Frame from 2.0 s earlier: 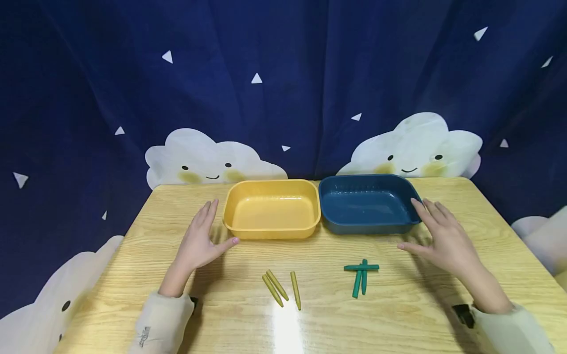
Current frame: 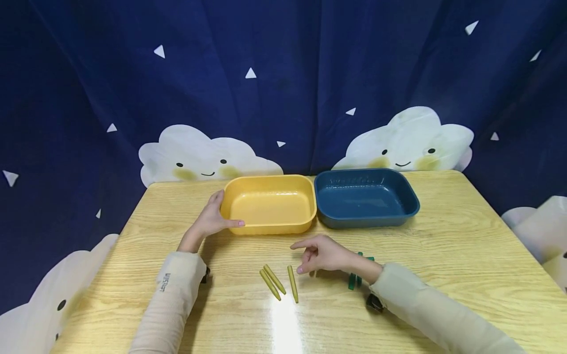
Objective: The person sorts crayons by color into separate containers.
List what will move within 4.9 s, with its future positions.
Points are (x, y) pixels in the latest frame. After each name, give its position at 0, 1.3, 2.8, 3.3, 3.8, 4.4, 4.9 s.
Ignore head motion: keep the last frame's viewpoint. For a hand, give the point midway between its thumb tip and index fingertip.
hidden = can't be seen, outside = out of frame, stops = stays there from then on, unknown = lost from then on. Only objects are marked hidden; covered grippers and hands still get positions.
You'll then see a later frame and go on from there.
yellow crayon: (292, 283) (295, 284) (291, 242) (291, 224) (290, 200) (280, 188) (272, 190)
right hand: (296, 259) (294, 276) (302, 236) (303, 220) (302, 196) (291, 183) (283, 183)

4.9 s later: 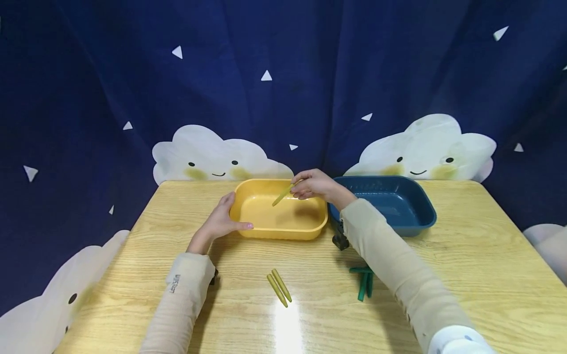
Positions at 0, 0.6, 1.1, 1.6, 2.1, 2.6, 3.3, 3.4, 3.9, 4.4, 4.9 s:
yellow crayon: (283, 194) (286, 206) stops
right hand: (294, 187) (295, 192) (299, 197) (302, 204) (298, 218) (285, 237) (275, 259) (276, 263) (280, 275) (281, 280) (284, 279)

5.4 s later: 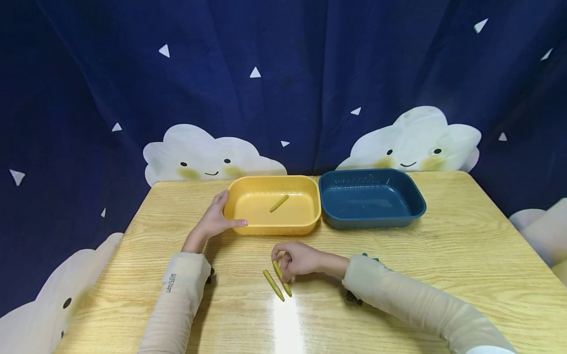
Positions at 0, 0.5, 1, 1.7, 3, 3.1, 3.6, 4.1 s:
yellow crayon: (283, 278) (285, 267) (290, 252) (293, 218) (279, 187) (278, 187) (273, 187) (261, 211)
right hand: (281, 271) (282, 261) (288, 245) (293, 211) (278, 181) (277, 182) (271, 180) (277, 177)

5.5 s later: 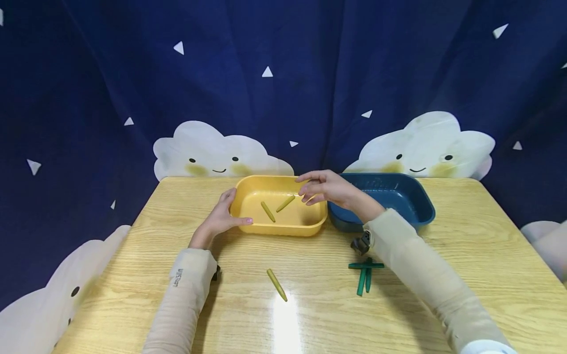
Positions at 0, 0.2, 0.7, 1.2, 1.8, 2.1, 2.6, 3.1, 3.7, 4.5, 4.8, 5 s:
yellow crayon: (276, 284) (276, 284) (276, 284) (276, 284) (277, 284) (282, 290) (283, 291) (278, 270) (287, 242) (281, 203) (276, 193) (274, 188)
right hand: (301, 186) (301, 195) (293, 230) (281, 264) (277, 281) (281, 283) (283, 282) (280, 261) (283, 232) (275, 196) (268, 188) (267, 182)

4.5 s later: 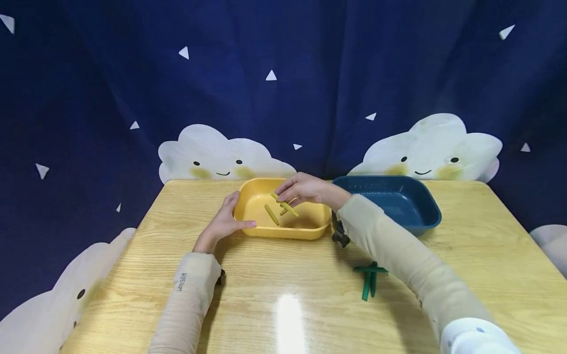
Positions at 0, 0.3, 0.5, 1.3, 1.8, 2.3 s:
yellow crayon: (285, 206) (280, 196) (277, 191) (278, 203) (276, 211) (276, 211)
right hand: (279, 198) (272, 191) (271, 184) (274, 199) (272, 191) (276, 185)

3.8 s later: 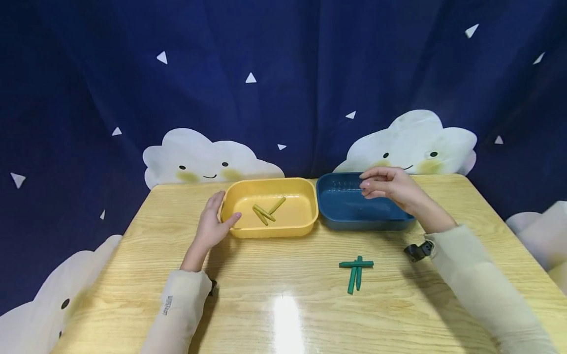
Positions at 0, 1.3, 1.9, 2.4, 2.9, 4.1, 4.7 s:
green crayon: (356, 264) (356, 264) (356, 264) (356, 264) (358, 262) (358, 244) (355, 209)
left hand: (235, 203) (276, 232) (315, 242) (348, 247) (362, 260) (363, 245) (360, 208)
right hand: (363, 181) (415, 198) unknown

